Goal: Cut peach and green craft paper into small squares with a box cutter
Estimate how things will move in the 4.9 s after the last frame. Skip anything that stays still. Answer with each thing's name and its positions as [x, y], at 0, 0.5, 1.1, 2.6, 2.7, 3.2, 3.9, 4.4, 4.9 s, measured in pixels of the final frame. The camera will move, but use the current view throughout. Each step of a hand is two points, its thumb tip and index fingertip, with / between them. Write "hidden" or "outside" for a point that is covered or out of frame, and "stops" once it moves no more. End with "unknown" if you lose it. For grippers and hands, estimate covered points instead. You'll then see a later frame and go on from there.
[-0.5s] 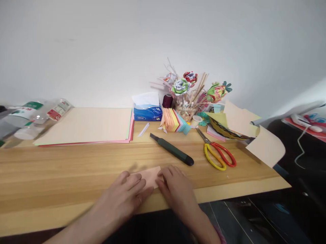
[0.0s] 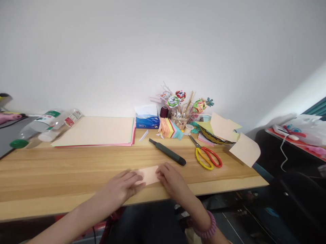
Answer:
dark green box cutter: [168, 152] [168, 152] [165, 148] [167, 189] [168, 188] [166, 188] [165, 187] [165, 184] [163, 181]
small folded peach paper: [148, 176] [148, 176] [143, 160] [141, 163] [141, 163] [142, 167] [144, 164] stops
left hand: [140, 186]/[147, 186] [129, 182]/[142, 185] [141, 174]/[144, 172] [134, 171]/[142, 159] [134, 171]/[141, 159] [147, 162]/[147, 156] [145, 168]/[148, 157] [145, 168]/[148, 156] [145, 168]/[145, 153]
right hand: [161, 175]/[157, 176] [166, 173]/[161, 175] [165, 154]/[165, 148] [181, 200]/[168, 186] [181, 200]/[168, 186] [179, 200]/[167, 184] [175, 200]/[165, 184] [174, 196]/[164, 180] [171, 192]/[163, 177]

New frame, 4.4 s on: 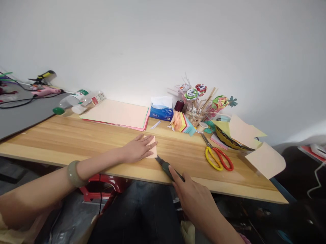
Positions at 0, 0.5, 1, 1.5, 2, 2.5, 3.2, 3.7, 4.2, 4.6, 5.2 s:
dark green box cutter: [170, 171] [168, 168] [167, 165] [167, 163] [164, 158] [163, 154] [162, 147] [171, 137] [178, 142] stops
right hand: [176, 183]/[169, 167] [175, 179]/[169, 164] [173, 176]/[168, 161] [172, 173]/[167, 159] [170, 168]/[167, 155] [167, 162]/[165, 150] [165, 154]/[164, 144] [173, 144]/[171, 135] [149, 160]/[152, 148] [163, 150]/[157, 144] [163, 148]/[158, 142]

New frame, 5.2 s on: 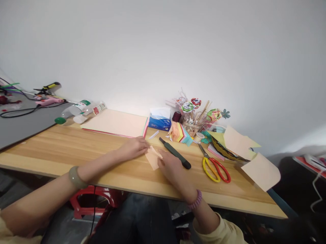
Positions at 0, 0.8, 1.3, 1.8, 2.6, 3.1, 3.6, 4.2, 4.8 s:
small folded peach paper: [153, 158] [157, 154] [166, 137] [148, 159] [154, 151] [174, 133] [175, 126] [171, 118] hidden
right hand: [160, 159]/[156, 153] [167, 157]/[165, 160] [174, 144]/[168, 146] [149, 167]/[151, 165] [161, 154]/[158, 144] [180, 135]/[175, 138] [174, 128]/[176, 125] [167, 123]/[166, 118] [144, 136]/[142, 133]

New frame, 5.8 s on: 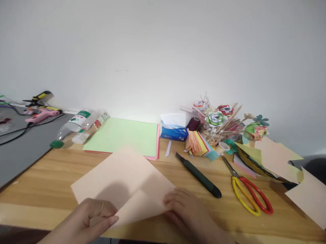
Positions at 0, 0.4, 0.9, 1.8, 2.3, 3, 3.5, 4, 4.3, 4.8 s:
large peach paper sheet: [124, 184] [135, 196] [133, 215] [145, 210] [144, 215] [135, 205] [138, 199] [138, 200] stops
left hand: [118, 214]/[100, 229] [131, 199]/[115, 214] [140, 192]/[145, 180] [138, 181]/[148, 177] [134, 184]/[146, 181] [143, 178]/[152, 174] [141, 180]/[151, 173] [140, 180]/[152, 171] [140, 181]/[152, 171] [139, 182]/[150, 173]
right hand: [168, 208]/[164, 208] [181, 209]/[175, 194] [171, 208]/[164, 193] [177, 226]/[169, 224] outside/[179, 242] [166, 185]/[160, 181] [163, 179]/[161, 181] [162, 182]/[160, 182] [163, 183]/[159, 181] [161, 181]/[159, 180]

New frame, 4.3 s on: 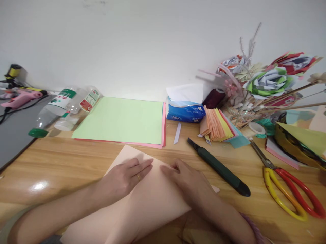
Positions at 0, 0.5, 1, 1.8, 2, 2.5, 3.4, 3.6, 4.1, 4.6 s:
large peach paper sheet: [140, 201] [138, 202] [142, 201] [152, 198] [152, 196] [147, 197] [154, 194] [154, 193] [150, 191] [151, 191]
left hand: [141, 177]/[156, 165] [140, 177]/[155, 167] [139, 175]/[153, 167] [143, 180]/[152, 169] [144, 179]/[153, 169] [142, 175]/[153, 171] [143, 187]/[152, 174] [142, 191]/[154, 172] [134, 201]/[147, 170] [136, 202]/[147, 170]
right hand: [172, 176]/[166, 172] [169, 174]/[167, 172] outside/[163, 193] outside/[172, 187] outside/[172, 187] [171, 238]/[170, 186] [175, 238]/[176, 186] [209, 194]/[206, 177] [212, 190]/[210, 189] [187, 243]/[190, 204]

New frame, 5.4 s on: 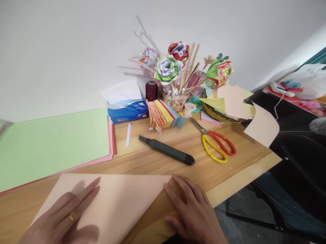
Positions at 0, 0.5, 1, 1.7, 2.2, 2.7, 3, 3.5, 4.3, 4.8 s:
large peach paper sheet: [104, 208] [106, 210] [105, 209] [103, 214] [103, 213] [101, 215] [100, 218] [98, 219] [94, 224] [90, 230]
left hand: [91, 231]/[94, 191] [95, 224]/[97, 187] [96, 222]/[97, 186] [95, 225]/[97, 186] [92, 220]/[97, 187] [94, 218]/[95, 185] [94, 217]/[95, 184] [88, 216]/[97, 184] [84, 208]/[97, 184] [82, 203]/[97, 183]
right hand: [164, 215]/[165, 185] [170, 205]/[167, 183] [172, 205]/[166, 184] [171, 204]/[165, 183] [173, 202]/[166, 184] [171, 202]/[165, 183] [170, 202]/[165, 182] [168, 205]/[163, 182] outside/[117, 201] [167, 207]/[164, 177]

